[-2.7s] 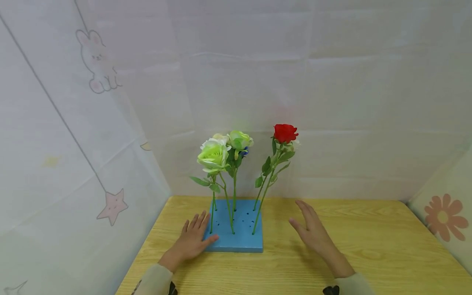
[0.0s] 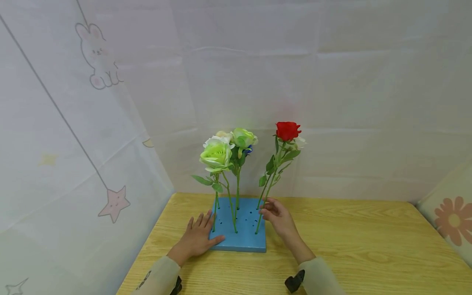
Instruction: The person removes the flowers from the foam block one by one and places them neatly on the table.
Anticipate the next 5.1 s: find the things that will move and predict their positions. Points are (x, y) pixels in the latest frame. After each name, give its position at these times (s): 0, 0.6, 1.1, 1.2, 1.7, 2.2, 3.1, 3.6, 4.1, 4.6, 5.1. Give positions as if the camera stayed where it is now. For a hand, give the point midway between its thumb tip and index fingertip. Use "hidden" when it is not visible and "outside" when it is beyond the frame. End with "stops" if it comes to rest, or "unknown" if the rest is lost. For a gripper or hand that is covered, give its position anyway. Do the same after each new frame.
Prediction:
red rose: (277, 167) (272, 167) (279, 160) (280, 160) (291, 164) (302, 170) (315, 191) (316, 204) (305, 211) (295, 218) (288, 222)
right hand: (256, 206) (252, 205) (256, 201) (258, 200) (272, 206) (284, 212) (301, 232) (305, 242) (297, 249) (289, 253) (283, 257)

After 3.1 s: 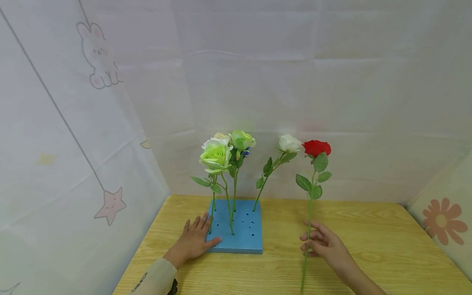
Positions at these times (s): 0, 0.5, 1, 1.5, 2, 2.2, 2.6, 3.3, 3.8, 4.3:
red rose: (312, 192) (313, 204) (303, 211) (293, 218) (286, 222) (282, 225) stops
right hand: (298, 232) (302, 242) (294, 249) (286, 254) (281, 258) (279, 260) (277, 263) (277, 264) (277, 262) (275, 251)

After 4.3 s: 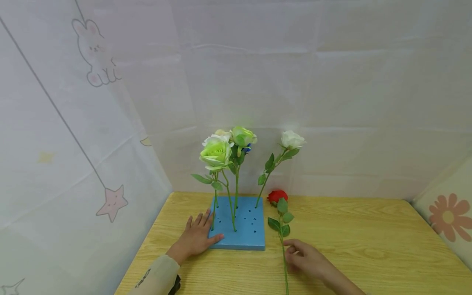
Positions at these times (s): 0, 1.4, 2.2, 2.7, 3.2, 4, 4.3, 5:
right hand: (277, 248) (248, 223) (237, 213) (232, 209) (227, 207) (221, 210) stops

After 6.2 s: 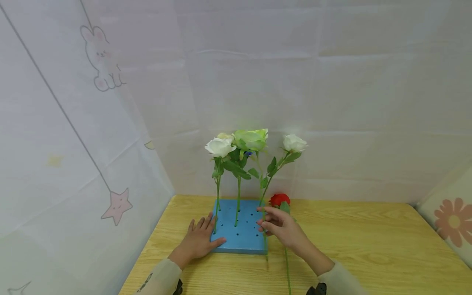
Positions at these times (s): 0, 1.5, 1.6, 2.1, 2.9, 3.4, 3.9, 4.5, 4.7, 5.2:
light green rose: (260, 179) (316, 205) (318, 206) (322, 213) (316, 224) (314, 228) stops
right hand: (253, 216) (306, 241) (309, 242) (316, 248) (312, 259) (310, 264) (310, 265) (313, 263) (313, 262) (313, 259)

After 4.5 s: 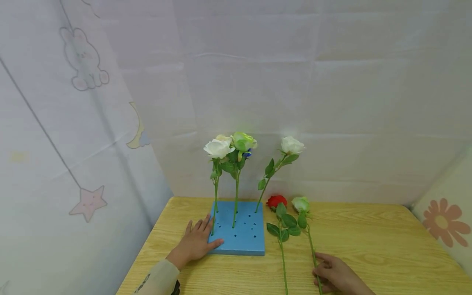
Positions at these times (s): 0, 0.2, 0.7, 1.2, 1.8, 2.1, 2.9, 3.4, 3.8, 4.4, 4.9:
right hand: (310, 264) (310, 263) (310, 259) (301, 241) (282, 230) (275, 226) (259, 218) (248, 214) (239, 211) (230, 208) (221, 205)

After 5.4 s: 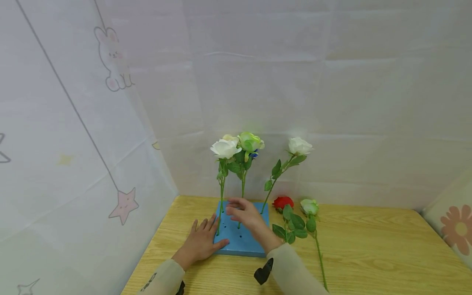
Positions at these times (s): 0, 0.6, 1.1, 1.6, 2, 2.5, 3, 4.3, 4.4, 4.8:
white rose: (223, 184) (223, 184) (223, 183) (222, 183) (223, 180) (224, 172) (231, 173) (275, 192) (279, 194) (295, 201)
right hand: (220, 204) (215, 203) (210, 204) (210, 205) (211, 202) (212, 198) (217, 200) (264, 221) (268, 223) (284, 228)

